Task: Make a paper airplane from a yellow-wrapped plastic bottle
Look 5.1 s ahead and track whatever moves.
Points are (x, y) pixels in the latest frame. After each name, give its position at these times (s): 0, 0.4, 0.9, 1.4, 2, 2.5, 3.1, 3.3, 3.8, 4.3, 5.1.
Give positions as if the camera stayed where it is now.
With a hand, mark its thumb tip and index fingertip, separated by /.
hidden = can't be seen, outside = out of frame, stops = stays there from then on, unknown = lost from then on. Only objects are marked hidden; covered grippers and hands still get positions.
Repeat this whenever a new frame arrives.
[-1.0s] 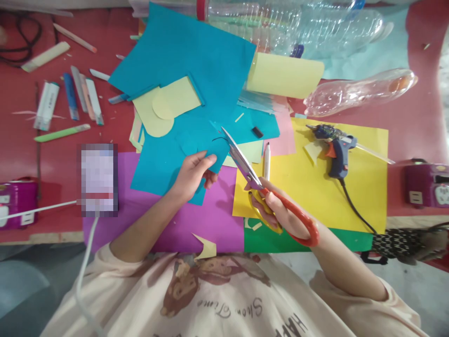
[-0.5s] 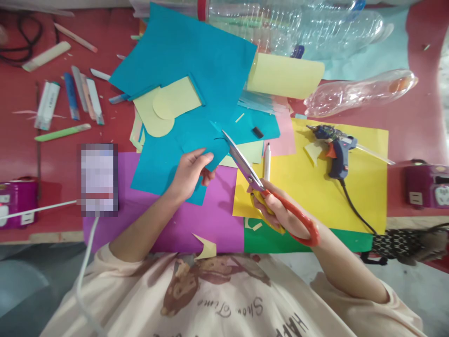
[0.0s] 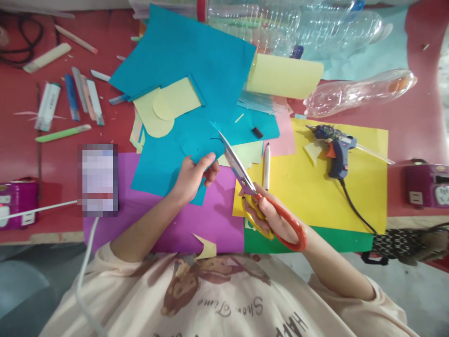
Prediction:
scissors with red and yellow handles: (251, 189) (253, 188) (254, 189) (257, 192) (259, 194) (260, 195) (250, 163) (226, 145) stops
small rounded teal paper cutout: (211, 153) (212, 156) (211, 155) (209, 153) (207, 152) (204, 150) (183, 138) (167, 131) (212, 153) (224, 163) (216, 157)
left hand: (217, 154)/(214, 171) (219, 162)/(216, 181) (217, 162)/(214, 179) (212, 158)/(206, 175) (210, 155)/(202, 169) (209, 153)/(195, 169) (187, 134)/(170, 162) (167, 127)/(160, 156) (220, 154)/(205, 176) (222, 156)/(213, 158) (219, 157)/(213, 159)
right hand: (258, 198)/(254, 209) (261, 199)/(257, 210) (261, 199)/(256, 206) (268, 203)/(248, 205) (267, 207)/(247, 206) (267, 208)/(247, 208) (240, 183)/(239, 172) (228, 162)/(230, 150) (215, 153)/(219, 163) (224, 163)/(242, 172) (231, 159)/(227, 161)

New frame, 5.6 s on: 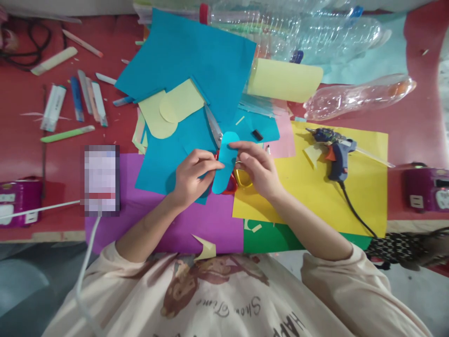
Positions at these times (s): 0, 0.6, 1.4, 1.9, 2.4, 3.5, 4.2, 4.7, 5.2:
blue hot glue gun: (339, 152) (339, 152) (339, 152) (339, 152) (339, 149) (266, 176) (265, 175) (267, 175) (271, 174)
left hand: (218, 166)/(222, 172) (227, 164)/(219, 165) (223, 162)/(214, 157) (224, 164)/(224, 152) (223, 167)/(224, 149) (223, 168)/(228, 146) stops
right hand: (235, 155)/(227, 147) (226, 164)/(227, 160) (230, 160)/(239, 157) (312, 153)/(317, 156) (326, 161)/(335, 160) (245, 185)/(255, 192) (244, 185)/(255, 193) (247, 183)/(256, 191) (251, 183)/(259, 190)

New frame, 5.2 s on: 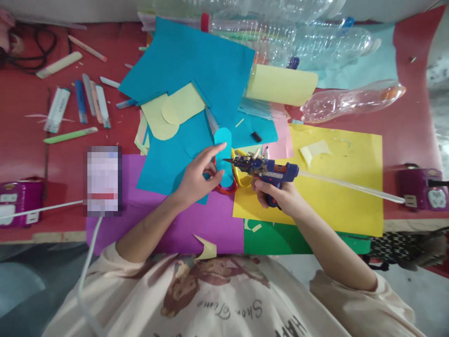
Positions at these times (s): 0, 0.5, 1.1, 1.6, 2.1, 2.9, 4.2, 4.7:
small rounded teal paper cutout: (224, 157) (224, 158) (224, 158) (203, 139) (171, 121) (164, 118) (234, 155) (235, 156)
blue hot glue gun: (270, 174) (274, 175) (276, 172) (332, 159) stops
left hand: (224, 169)/(227, 146) (223, 169)/(228, 146) (223, 171)/(228, 147) (210, 155)/(203, 125) (177, 136)/(166, 105) (170, 134)/(158, 104) (225, 168)/(233, 141) (225, 169)/(236, 143)
right hand: (251, 183)/(259, 190) (254, 182)/(263, 191) (256, 181)/(263, 186) (329, 165)/(344, 175) (216, 148)/(211, 145) (208, 141)/(198, 131) (233, 151)/(241, 163) (232, 151)/(242, 164)

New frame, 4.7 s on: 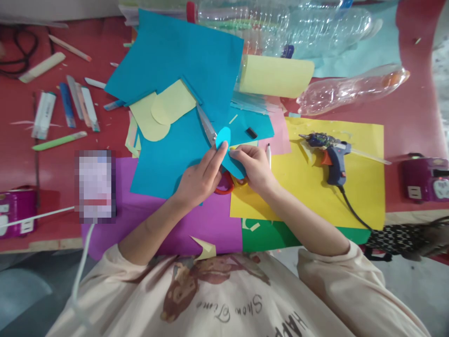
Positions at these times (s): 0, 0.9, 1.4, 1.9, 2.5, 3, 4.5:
small rounded teal paper cutout: (228, 155) (218, 148) (225, 149) (221, 154) (221, 155) (225, 160) (219, 169)
left hand: (219, 169)/(227, 143) (220, 168)/(214, 132) (210, 153)/(210, 136) (224, 158)/(208, 170) (225, 161)/(210, 168) (220, 166)/(212, 172) (223, 164)/(218, 168)
right hand: (224, 150)/(236, 163) (233, 147)/(238, 167) (219, 161)/(234, 166) (214, 161)/(231, 169) (214, 161)/(230, 170) (226, 159)/(236, 165) (224, 168)/(221, 171)

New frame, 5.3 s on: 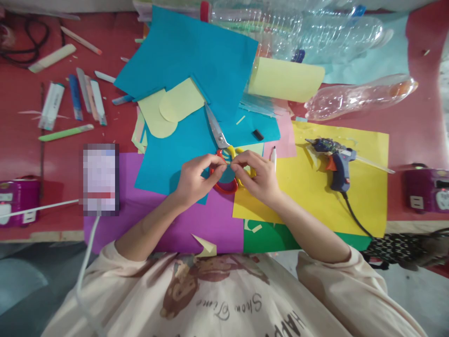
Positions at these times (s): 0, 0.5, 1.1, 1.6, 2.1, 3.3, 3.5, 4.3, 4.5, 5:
scissors with red and yellow handles: (224, 147) (224, 147) (224, 147) (224, 147) (224, 147) (224, 147) (224, 147) (227, 137) (231, 133) (209, 134)
small rounded teal paper cutout: (227, 171) (227, 170) (233, 150) (228, 148) (228, 149) (157, 120) stops
square teal paper sheet: (170, 163) (170, 163) (170, 163) (170, 163) (170, 163) (170, 163) (170, 163) (177, 157) (176, 147) (119, 157)
left hand: (226, 166)/(224, 171) (230, 165)/(222, 171) (225, 175)/(228, 173) (232, 163)/(214, 173) (232, 161)/(216, 171) (158, 128)/(154, 126) (195, 173)/(195, 157) (196, 191)/(197, 169) (166, 183)/(176, 176) (115, 201)/(113, 208)
right hand: (231, 167)/(230, 172) (229, 166)/(231, 170) (233, 163)/(236, 168) (228, 163)/(233, 170) (227, 161)/(233, 172) (232, 165)/(226, 162) (233, 163)/(229, 154) (239, 168)/(233, 150) (240, 164)/(236, 148) (220, 166)/(216, 162)

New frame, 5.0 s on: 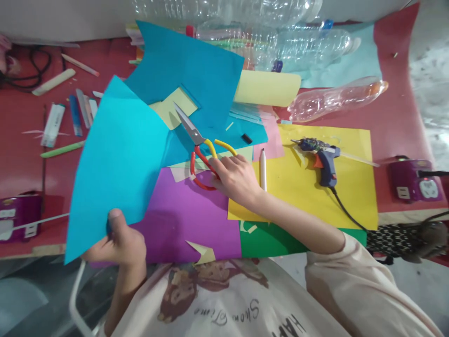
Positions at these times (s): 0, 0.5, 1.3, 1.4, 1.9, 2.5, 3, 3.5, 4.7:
scissors with red and yellow handles: (201, 141) (190, 139) (171, 130) stops
square teal paper sheet: (116, 168) (167, 160) (225, 187) (231, 190) (226, 196) (227, 196) (228, 199) (234, 196) (217, 198)
white marker pen: (263, 169) (263, 169) (263, 169) (263, 169) (263, 169) (263, 169) (263, 169) (263, 169) (278, 168)
left hand: (113, 210)/(112, 218) (210, 209)/(211, 178) (173, 172)/(177, 163) (173, 175)/(180, 164) (224, 214)/(226, 191) (225, 214)/(227, 190) (222, 215)/(227, 192) (217, 209)/(214, 181) (195, 192)/(204, 181)
right hand: (214, 171)/(209, 167) (207, 146)/(197, 164) unknown

